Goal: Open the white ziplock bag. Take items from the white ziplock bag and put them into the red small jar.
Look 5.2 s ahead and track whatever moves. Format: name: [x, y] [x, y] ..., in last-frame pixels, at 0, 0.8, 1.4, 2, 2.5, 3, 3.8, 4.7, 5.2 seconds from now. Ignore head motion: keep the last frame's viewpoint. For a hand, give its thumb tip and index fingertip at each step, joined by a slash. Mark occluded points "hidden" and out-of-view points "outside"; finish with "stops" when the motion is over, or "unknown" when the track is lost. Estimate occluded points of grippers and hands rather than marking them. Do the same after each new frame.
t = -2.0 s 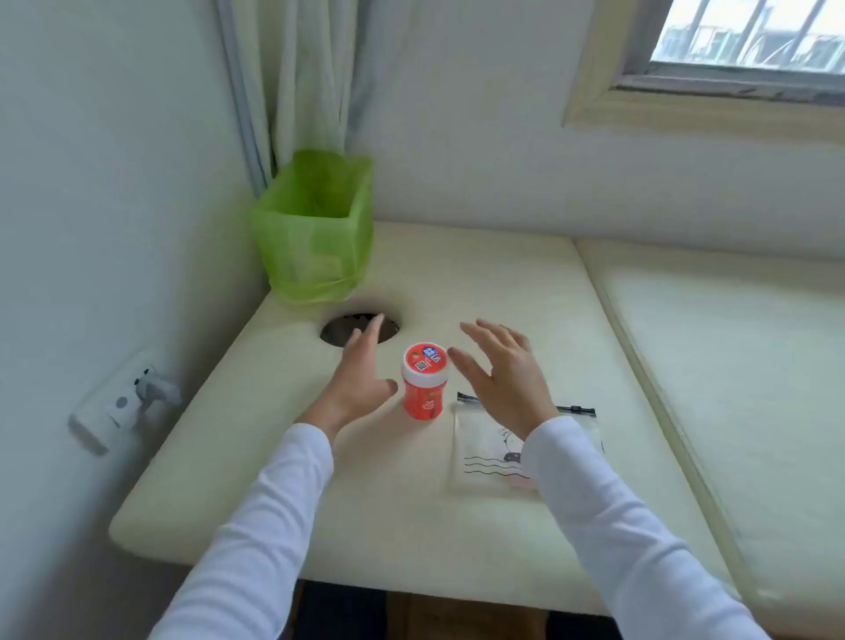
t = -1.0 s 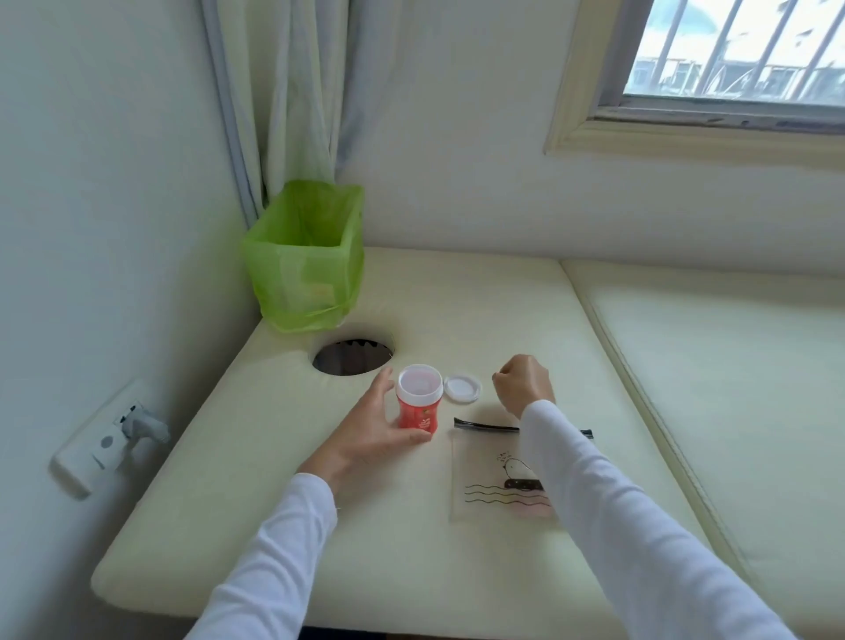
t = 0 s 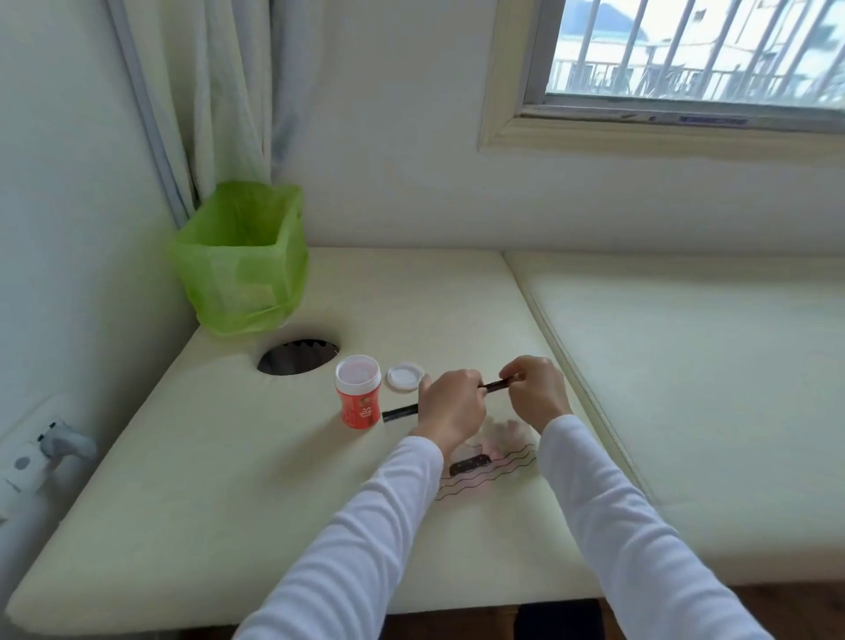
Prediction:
white ziplock bag: [475, 439] [474, 357] [391, 281] [355, 280] [331, 293] [322, 307] [301, 321] [284, 348] [284, 349]
left hand: [481, 379]/[481, 390] [448, 322]/[434, 294] [367, 301]/[396, 316] [328, 300]/[356, 310] [298, 291]/[336, 291] [285, 306]/[317, 300] [266, 324]/[299, 319] [248, 354]/[283, 350] [246, 355]/[280, 347]
right hand: [523, 379]/[502, 372] [503, 315]/[494, 322] [421, 256]/[413, 278] [365, 292]/[368, 265] [371, 312]/[367, 327] [327, 363]/[311, 369] [331, 309]/[324, 325] [355, 361]/[354, 370] [353, 362]/[348, 371]

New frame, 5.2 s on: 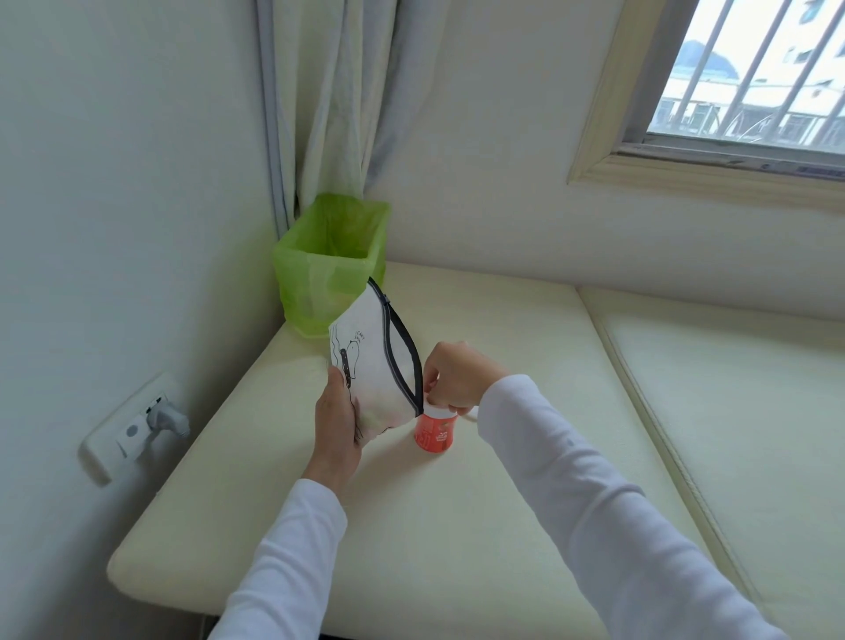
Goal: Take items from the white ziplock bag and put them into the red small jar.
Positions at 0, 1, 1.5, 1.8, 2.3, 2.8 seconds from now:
white ziplock bag: [376, 363] [396, 362] [390, 358] [388, 351] [384, 354] [375, 361]
left hand: [337, 363]/[369, 359] [363, 351]/[391, 369] [366, 348]/[386, 367] [364, 345]/[383, 365] [358, 352]/[381, 364] [342, 367]/[363, 380]
right hand: [439, 385]/[430, 393] [403, 408]/[399, 402] [406, 378]/[407, 380] [419, 380]/[400, 381] [419, 345]/[418, 362] [455, 368]/[461, 376]

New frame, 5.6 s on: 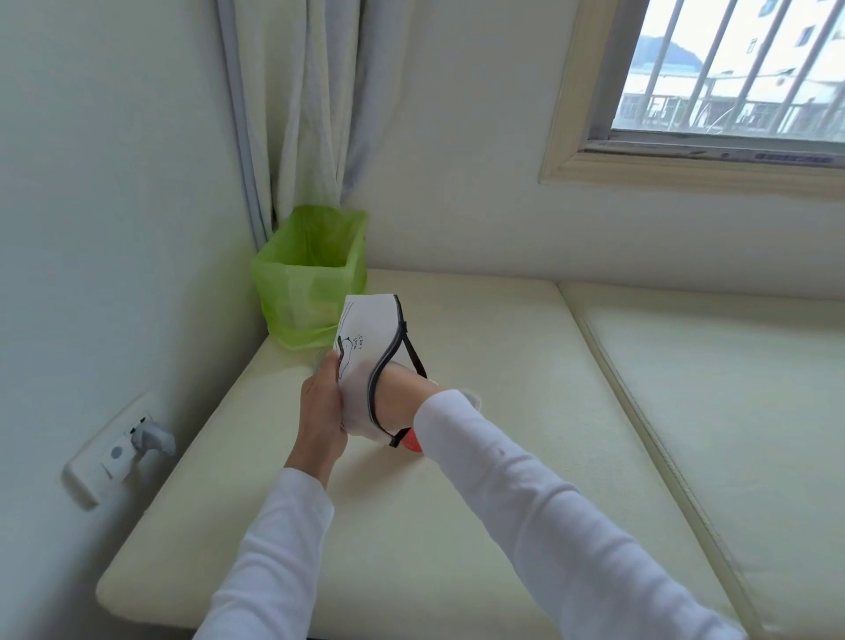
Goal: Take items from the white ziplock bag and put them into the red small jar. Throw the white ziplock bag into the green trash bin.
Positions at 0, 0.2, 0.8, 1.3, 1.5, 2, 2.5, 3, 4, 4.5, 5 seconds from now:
white ziplock bag: [371, 367] [370, 359] [360, 367] [354, 367] [355, 368] [353, 368] [354, 369] [352, 359] [441, 290] [471, 290] [470, 283]
handful of small candies: hidden hidden hidden hidden hidden hidden hidden hidden [417, 354] [444, 375] [446, 377]
left hand: [340, 350]/[360, 358] [339, 353]/[358, 362] [324, 375]/[339, 387] [320, 383]/[331, 396] [322, 384]/[329, 398] [319, 384]/[327, 398] [318, 386]/[330, 399] [317, 371]/[330, 384] [366, 273]/[397, 294] [403, 237]/[441, 260] [390, 248]/[429, 257]

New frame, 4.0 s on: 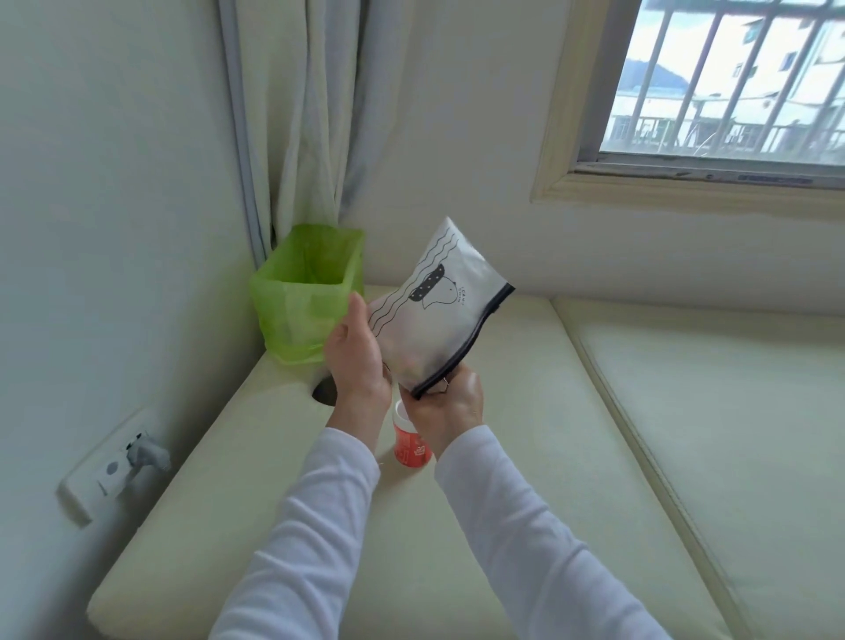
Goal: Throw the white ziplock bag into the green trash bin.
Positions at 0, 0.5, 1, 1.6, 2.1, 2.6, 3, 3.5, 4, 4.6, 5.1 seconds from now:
white ziplock bag: [433, 307] [462, 307] [461, 301] [373, 318] [345, 358] [350, 361] [352, 363] [346, 367] stops
handful of small candies: [411, 369] [437, 390] [439, 392] [427, 367] hidden hidden hidden hidden hidden hidden hidden
left hand: [361, 291]/[391, 312] [396, 257]/[432, 279] [384, 268]/[421, 276] [300, 320]/[329, 329] [274, 361]/[304, 363] [281, 366]/[309, 368] [281, 369]/[310, 376] [279, 376]/[309, 378] stops
right hand: [429, 365]/[421, 344] [432, 363]/[443, 361] [431, 376]/[442, 371] [425, 346]/[422, 354] [403, 378]/[412, 388] [396, 387]/[411, 393] [392, 379]/[410, 390] [391, 357]/[392, 375] [388, 369]/[391, 378] [385, 377]/[392, 388] [386, 379]/[393, 390]

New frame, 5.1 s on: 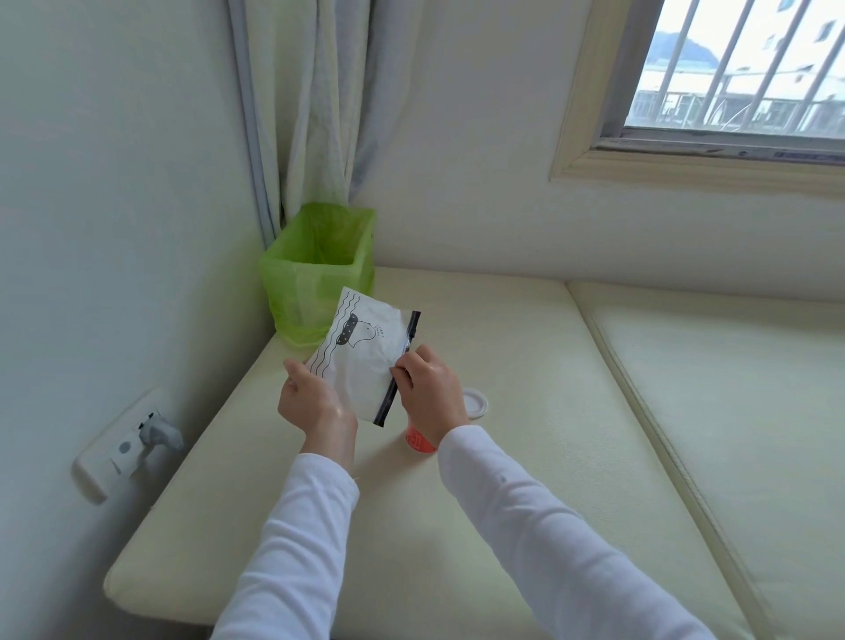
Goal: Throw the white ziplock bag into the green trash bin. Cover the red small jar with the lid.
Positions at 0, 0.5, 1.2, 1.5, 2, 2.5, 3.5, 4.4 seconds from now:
white ziplock bag: [363, 354] [362, 351] [399, 336] [415, 330] [395, 319] [347, 274] [316, 226] [343, 251]
left hand: [293, 359]/[324, 363] [293, 363]/[319, 374] [337, 334]/[354, 344] [419, 375]/[392, 326] [368, 354]/[355, 386] [331, 312]/[331, 348] [322, 221]/[284, 215] [366, 364]/[356, 355]
right hand: [398, 363]/[405, 374] [417, 341]/[416, 350] [444, 334]/[430, 335] [456, 323]/[445, 320] [457, 321]/[446, 312] [488, 357]/[479, 343] [508, 375]/[499, 374] [452, 404]/[456, 380]

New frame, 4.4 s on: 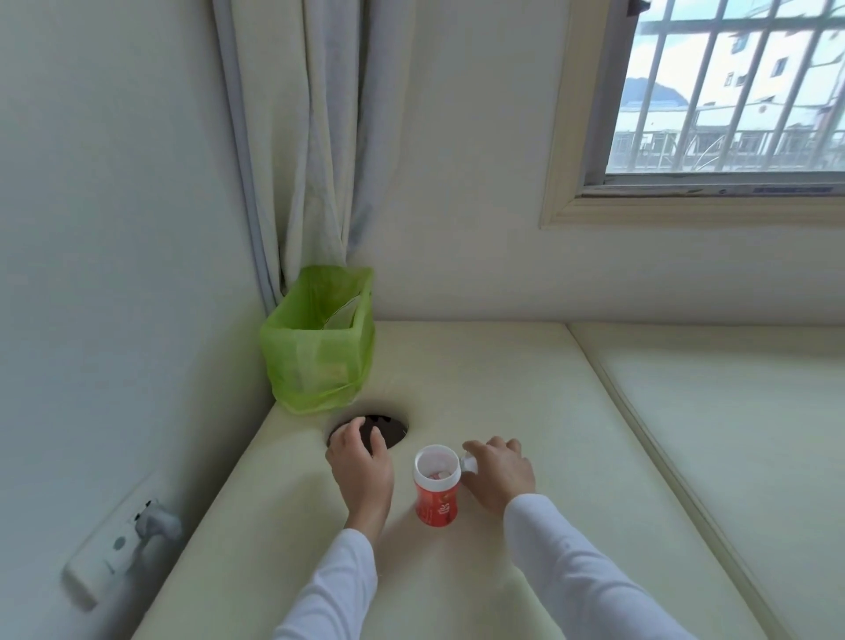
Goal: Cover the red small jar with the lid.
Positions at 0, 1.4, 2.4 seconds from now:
white jar lid with red label: [471, 463] [435, 460] [431, 466]
left hand: [370, 431]/[360, 421] [376, 463]/[374, 449] [381, 461]/[378, 445]
right hand: [462, 468]/[465, 440] [425, 482]/[418, 466] [418, 492]/[418, 443]

